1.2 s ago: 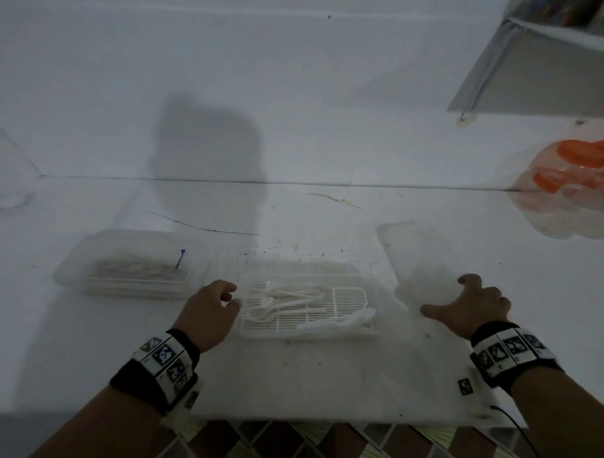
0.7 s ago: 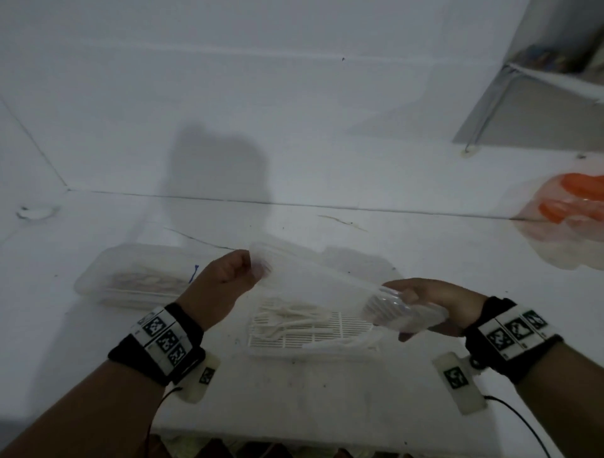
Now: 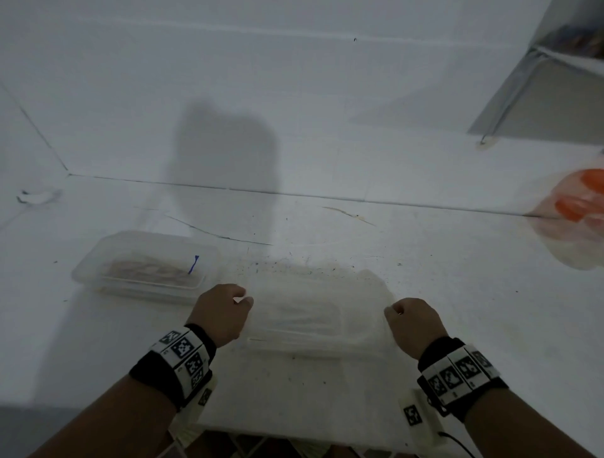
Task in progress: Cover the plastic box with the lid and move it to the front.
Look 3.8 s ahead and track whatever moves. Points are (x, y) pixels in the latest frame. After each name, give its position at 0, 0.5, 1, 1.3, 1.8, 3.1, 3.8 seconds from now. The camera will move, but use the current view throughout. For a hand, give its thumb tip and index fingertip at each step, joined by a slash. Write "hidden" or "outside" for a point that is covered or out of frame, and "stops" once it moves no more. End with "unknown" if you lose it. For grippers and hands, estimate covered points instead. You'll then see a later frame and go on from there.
translucent plastic lid: (316, 310) (315, 310) (314, 310) (301, 296) (155, 243) (202, 202) (224, 174)
clear plastic box with white forks: (314, 326) (314, 326) (315, 326) (302, 312) (147, 256) (184, 206) (211, 176)
lidded plastic box with brownish contents: (147, 267) (147, 267) (147, 267) (147, 267) (147, 267) (191, 230) (215, 199)
left hand: (250, 294)/(244, 289) (253, 305)/(247, 303) (254, 307)/(248, 295) (234, 298)/(230, 288) (69, 257)/(76, 247) (136, 197)/(144, 207) (167, 169)/(174, 176)
right hand: (390, 309)/(403, 325) (387, 310)/(389, 321) (385, 316)/(391, 318) (379, 293)/(380, 302) (222, 245)/(230, 242) (238, 203)/(241, 216) (255, 169)/(257, 187)

